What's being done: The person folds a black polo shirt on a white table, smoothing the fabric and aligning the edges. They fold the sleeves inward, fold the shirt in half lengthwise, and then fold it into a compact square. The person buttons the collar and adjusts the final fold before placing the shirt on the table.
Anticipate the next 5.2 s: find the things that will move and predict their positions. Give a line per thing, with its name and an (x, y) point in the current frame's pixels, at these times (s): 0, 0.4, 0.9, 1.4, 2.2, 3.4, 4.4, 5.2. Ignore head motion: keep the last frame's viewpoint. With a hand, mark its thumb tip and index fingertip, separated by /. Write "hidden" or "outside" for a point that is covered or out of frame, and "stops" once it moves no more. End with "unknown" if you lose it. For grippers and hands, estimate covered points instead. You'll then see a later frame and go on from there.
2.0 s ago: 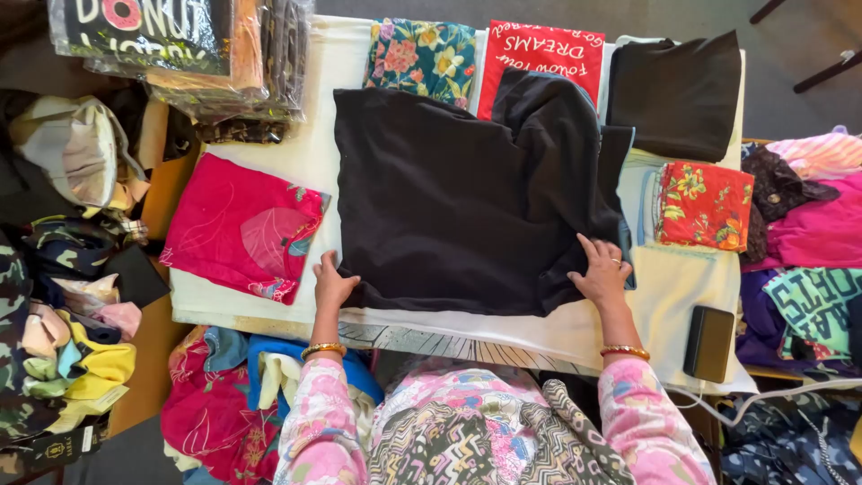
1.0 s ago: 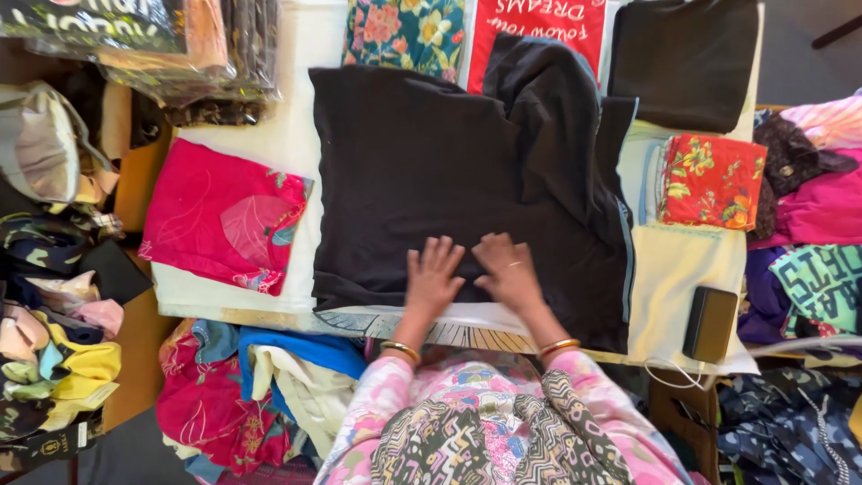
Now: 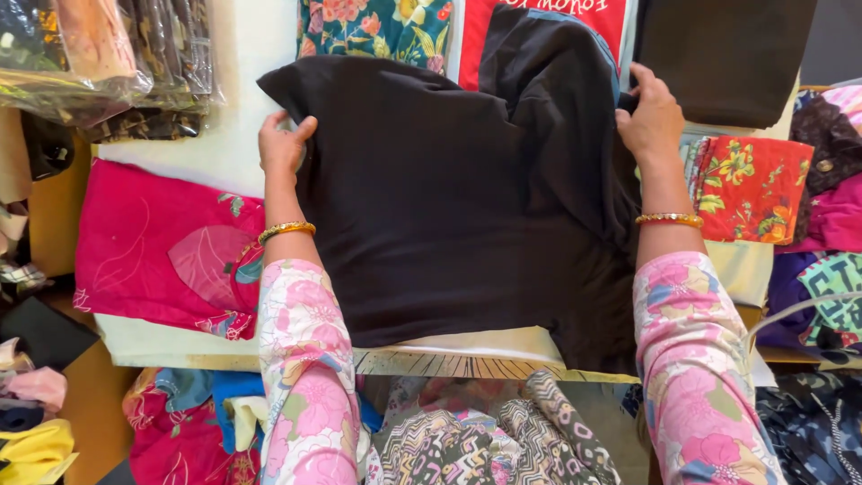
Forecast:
black polo shirt: (465, 195) (472, 210) (471, 145) (477, 142) (476, 147) (478, 150) (467, 187) (461, 166)
left hand: (309, 116)/(273, 105) (257, 101)/(254, 97) (425, 181)/(431, 173) (306, 273)/(286, 260) (309, 249)/(302, 255) (352, 260)/(333, 230) (278, 306)/(283, 298) (299, 239)/(286, 219)
right hand: (619, 112)/(633, 68) (720, 105)/(721, 92) (514, 200)/(519, 173) (597, 266)/(624, 244) (596, 264)/(624, 243) (599, 273)/(625, 247) (652, 333)/(641, 332) (619, 269)/(620, 259)

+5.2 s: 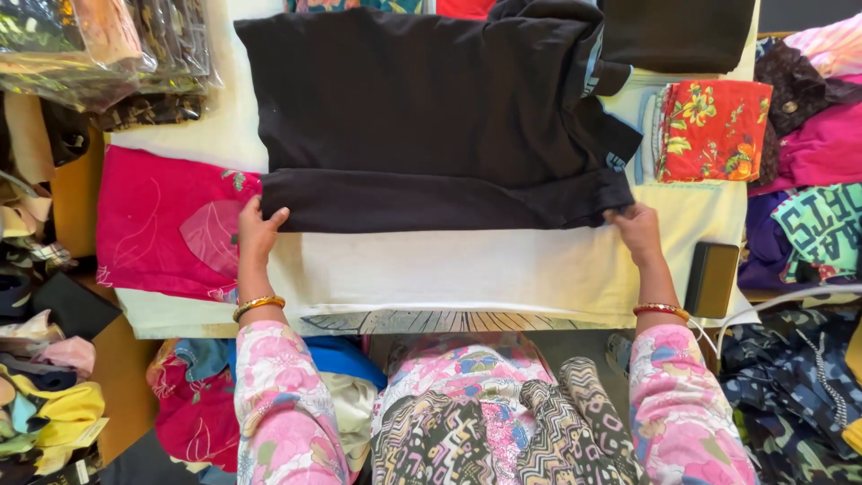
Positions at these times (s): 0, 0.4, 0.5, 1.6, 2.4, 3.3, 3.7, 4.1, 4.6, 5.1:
black polo shirt: (438, 124) (440, 124) (439, 123) (451, 149) (451, 147) (455, 147) (443, 154) stops
left hand: (290, 210)/(276, 192) (290, 211)/(282, 205) (294, 213)/(282, 207) (296, 258)/(286, 257) (318, 238)/(314, 229) (307, 234)/(282, 221) (435, 260)/(429, 228) (429, 241)/(414, 212) (335, 235)/(313, 210) (573, 206)/(573, 167)
right hand: (605, 212)/(605, 203) (617, 191)/(619, 201) (615, 197)/(619, 207) (627, 231)/(646, 241) (605, 189)/(613, 151) (614, 229)/(653, 216) (491, 256)/(504, 217) (480, 259)/(489, 221) (569, 239)/(588, 211) (627, 181)/(610, 153)

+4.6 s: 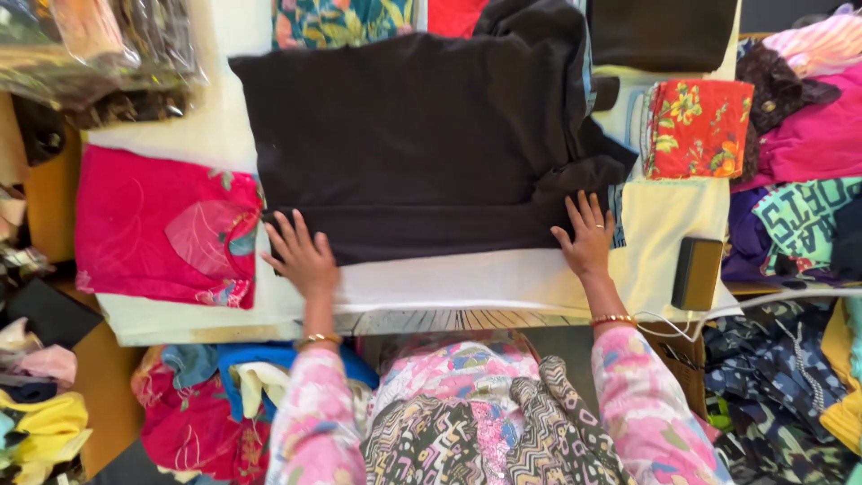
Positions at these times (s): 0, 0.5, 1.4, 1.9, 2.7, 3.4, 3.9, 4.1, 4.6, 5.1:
red floral folded clothes stack: (695, 129) (695, 129) (695, 129) (695, 129) (691, 119) (749, 112) (504, 162) (395, 198) (365, 168) (340, 161)
pink leaf-print folded top: (168, 226) (168, 226) (168, 226) (168, 226) (168, 226) (168, 226) (168, 226) (168, 226) (203, 251) (154, 260)
left hand: (320, 231)/(298, 206) (556, 194)/(554, 155) (560, 247)/(576, 218) (378, 209)/(360, 197) (663, 130)/(644, 106) (736, 111)/(697, 89) (472, 173)/(448, 155) (359, 219)/(345, 197) (135, 325)/(127, 330) (120, 298)/(115, 298)
right hand: (553, 227)/(570, 198) (605, 168)/(588, 141) (588, 235)/(594, 206) (612, 173)/(616, 157) (733, 147)/(732, 172) (780, 136)/(763, 120) (542, 187)/(519, 164) (426, 212)/(408, 194) (382, 182)/(376, 165) (235, 245)/(214, 217)

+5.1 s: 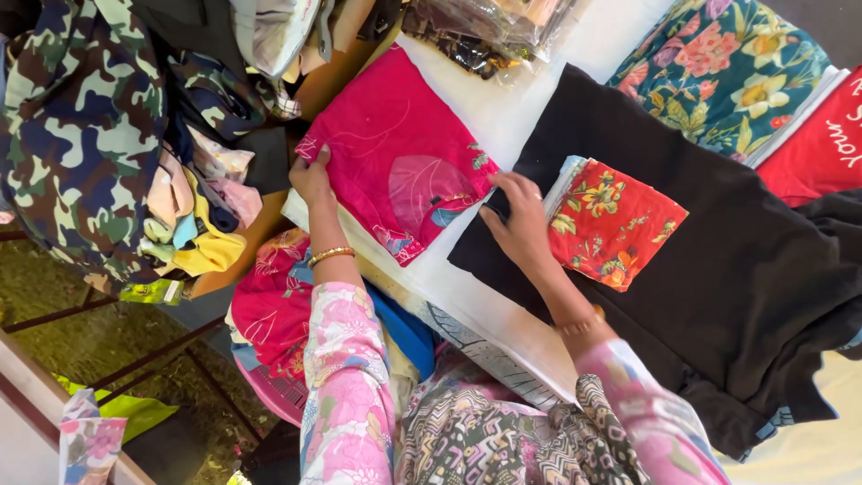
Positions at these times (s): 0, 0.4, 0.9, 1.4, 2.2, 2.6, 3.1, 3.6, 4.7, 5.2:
black polo shirt: (673, 263) (673, 263) (673, 263) (673, 263) (673, 263) (673, 263) (673, 263) (673, 263) (648, 252) (587, 232)
red floral folded clothes stack: (614, 222) (614, 222) (614, 222) (614, 222) (614, 222) (614, 222) (621, 217) (563, 172) (426, 51) (419, 61)
pink leaf-print folded top: (396, 154) (389, 151) (387, 147) (388, 159) (395, 167) (390, 177) (372, 165) stops
left hand: (325, 145)/(319, 140) (319, 161)/(314, 154) (311, 152)/(323, 156) (300, 180)/(300, 172) (307, 178)/(305, 169) (307, 192)/(297, 182) (579, 204)/(560, 175) (522, 150)/(511, 132) (467, 48)/(458, 3) (540, 250)/(549, 221)
right hand: (483, 209)/(493, 178) (465, 165)/(483, 138) (455, 161)/(476, 143) (461, 171)/(490, 146) (413, 260)/(402, 250) (415, 275)/(398, 261) (657, 242)/(683, 232) (577, 199)/(581, 180) (487, 167)/(499, 140) (760, 397)/(781, 398)

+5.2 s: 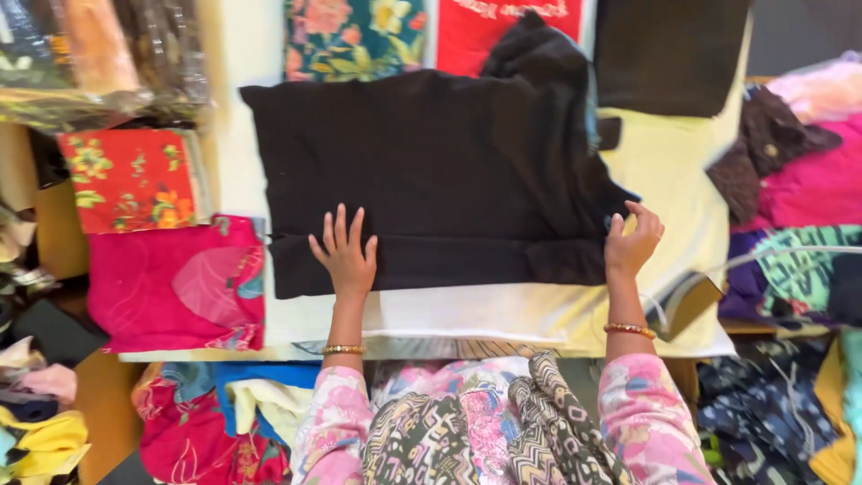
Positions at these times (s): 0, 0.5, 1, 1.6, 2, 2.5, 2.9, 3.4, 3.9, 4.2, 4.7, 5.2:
black polo shirt: (434, 182) (449, 174) (446, 178) (451, 182) (466, 190) (481, 233) (468, 222) (481, 209) (488, 228) (479, 238) (483, 241) (487, 235)
black power bank: (684, 304) (684, 304) (703, 306) stops
left hand: (375, 236)/(360, 210) (333, 262)/(297, 283) (334, 281)/(302, 282) (319, 278)/(295, 291) (311, 281)/(301, 275) (325, 268)/(296, 261) (356, 148)/(346, 119) (332, 130)/(324, 114) (304, 170)/(313, 165) (322, 223)/(338, 215) (333, 199)/(327, 181) (324, 193)/(320, 176)
right hand: (617, 215)/(629, 205) (606, 222)/(623, 232) (644, 279)/(683, 263) (655, 272)/(706, 248) (656, 236)/(676, 226) (656, 229)/(666, 217) (594, 71)/(602, 46) (654, 45)/(656, 28) (671, 193)/(670, 183) (669, 224)/(663, 210) (655, 167)/(651, 160) (639, 194)/(635, 158)

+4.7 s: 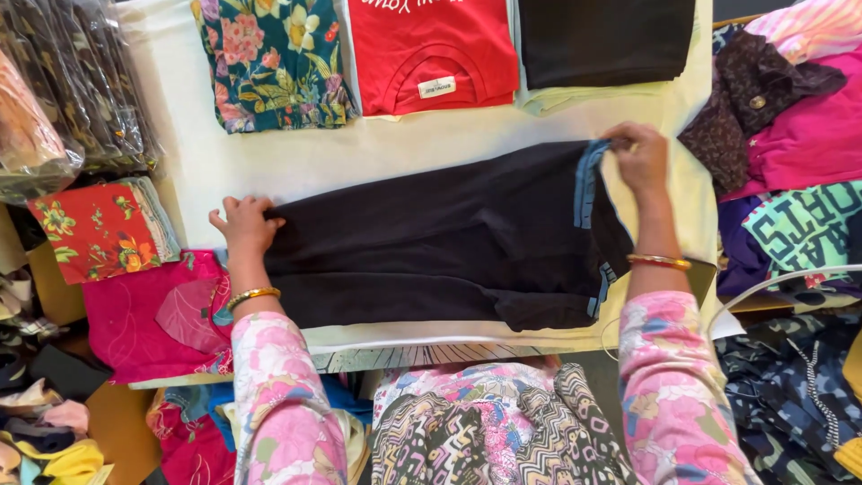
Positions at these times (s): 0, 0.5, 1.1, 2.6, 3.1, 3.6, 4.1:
black polo shirt: (438, 245) (441, 238) (441, 211) (435, 217) (434, 219) (440, 213) (438, 213)
left hand: (281, 223)/(272, 207) (273, 218)/(267, 202) (300, 167)/(279, 139) (253, 195)/(238, 191) (291, 175)/(278, 157) (299, 177)/(289, 143) (543, 255)/(559, 225)
right hand: (608, 142)/(601, 136) (593, 175)/(582, 136) (646, 147)/(658, 128) (627, 202)/(628, 208) (618, 151)/(623, 133) (636, 141)/(624, 128) (587, 179)/(582, 166)

